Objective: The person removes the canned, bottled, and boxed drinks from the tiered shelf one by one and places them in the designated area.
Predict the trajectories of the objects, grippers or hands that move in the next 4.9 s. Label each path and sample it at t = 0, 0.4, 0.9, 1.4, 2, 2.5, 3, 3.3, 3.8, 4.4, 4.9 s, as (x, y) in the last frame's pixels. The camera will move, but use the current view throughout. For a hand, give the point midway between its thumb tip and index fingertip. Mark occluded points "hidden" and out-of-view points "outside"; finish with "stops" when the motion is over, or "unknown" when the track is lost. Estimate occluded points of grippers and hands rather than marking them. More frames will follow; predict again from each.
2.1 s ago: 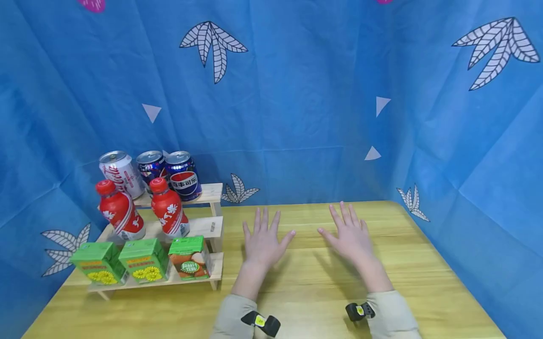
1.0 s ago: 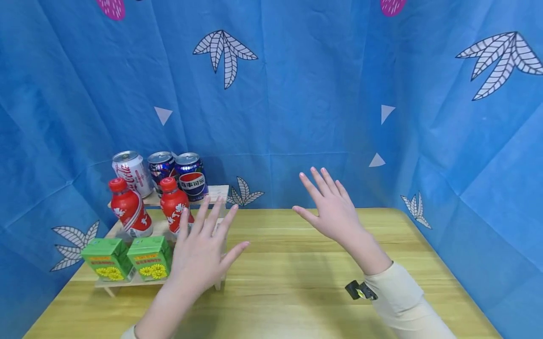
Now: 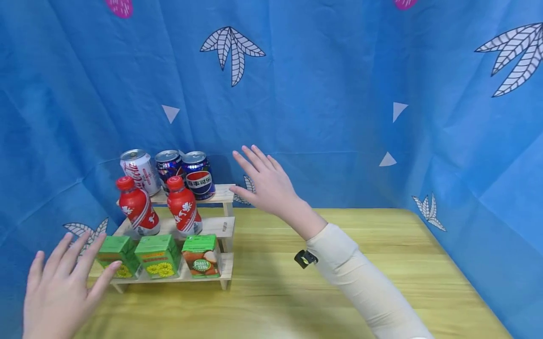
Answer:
blue Pepsi can: (199, 175) (199, 175) (199, 175) (199, 175) (197, 176) (200, 176) (215, 172) (227, 172) (247, 176) (283, 185) (313, 197)
left hand: (116, 246) (94, 259) (113, 271) (124, 274) stops
right hand: (236, 170) (222, 164) unknown

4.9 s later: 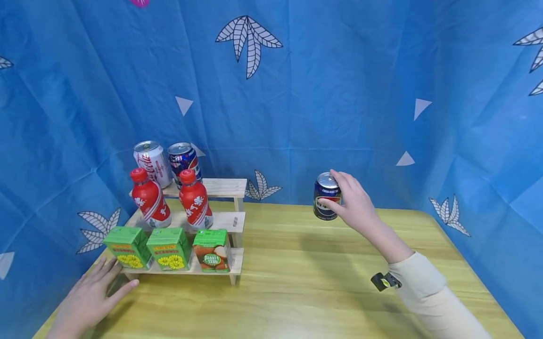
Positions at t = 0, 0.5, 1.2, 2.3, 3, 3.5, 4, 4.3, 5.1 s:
blue Pepsi can: (327, 197) (350, 209) (373, 219) (381, 226) stops
right hand: (327, 186) (351, 198) (374, 207) (382, 214) (382, 216) (371, 208) (347, 190) (324, 183) (254, 166)

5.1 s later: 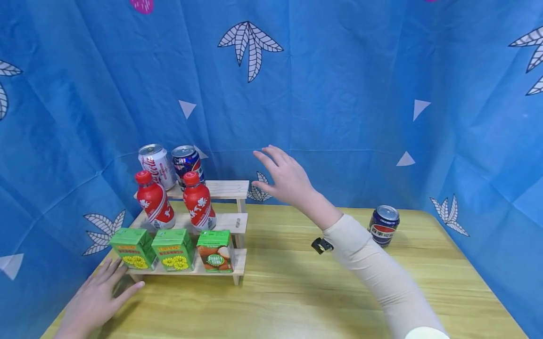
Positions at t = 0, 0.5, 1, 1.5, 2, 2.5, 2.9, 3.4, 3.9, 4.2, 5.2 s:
dark blue patterned Pepsi can: (187, 168) (187, 168) (187, 168) (187, 168) (187, 167) (189, 167) (194, 167) (209, 167) (222, 168) (237, 168) (291, 184)
right hand: (256, 168) (225, 160) (204, 154) (193, 157) (189, 158) (191, 157) (196, 157) (209, 157) (223, 159) (238, 158) (292, 175)

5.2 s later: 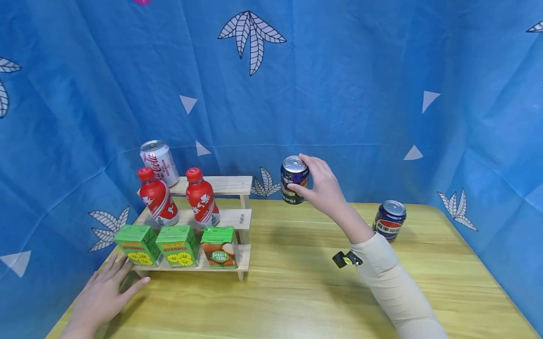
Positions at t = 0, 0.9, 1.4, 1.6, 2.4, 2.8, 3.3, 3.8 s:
dark blue patterned Pepsi can: (294, 180) (326, 203) (338, 208) (340, 210) (343, 215) stops
right hand: (296, 170) (328, 192) (340, 199) (342, 200) (344, 205) (346, 206) (349, 209) (343, 203)

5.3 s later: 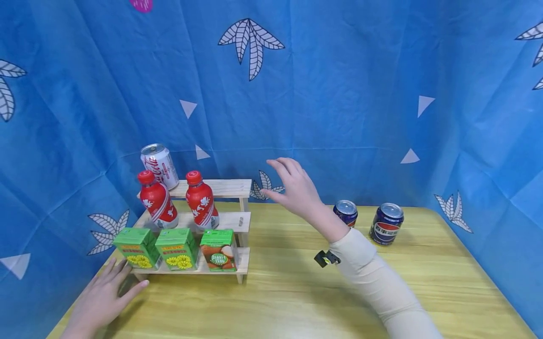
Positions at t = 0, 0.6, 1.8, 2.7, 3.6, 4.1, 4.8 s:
white Coca-Cola can: (160, 167) (160, 167) (160, 167) (160, 167) (160, 168) (170, 167) (187, 166)
right hand: (267, 176) (230, 163) (172, 143) (163, 157) (158, 157) (167, 155) (184, 156)

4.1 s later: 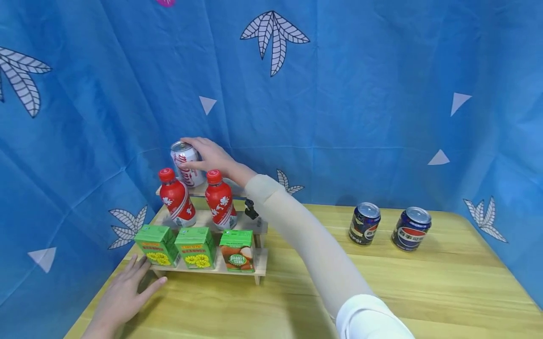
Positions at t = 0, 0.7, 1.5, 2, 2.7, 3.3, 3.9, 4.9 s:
white Coca-Cola can: (188, 165) (205, 164) (230, 159) (258, 161) (283, 176) (301, 186) (307, 197) (315, 215)
right hand: (186, 153) (203, 154) (227, 149) (256, 150) (281, 165) (300, 175) (306, 188) (315, 204)

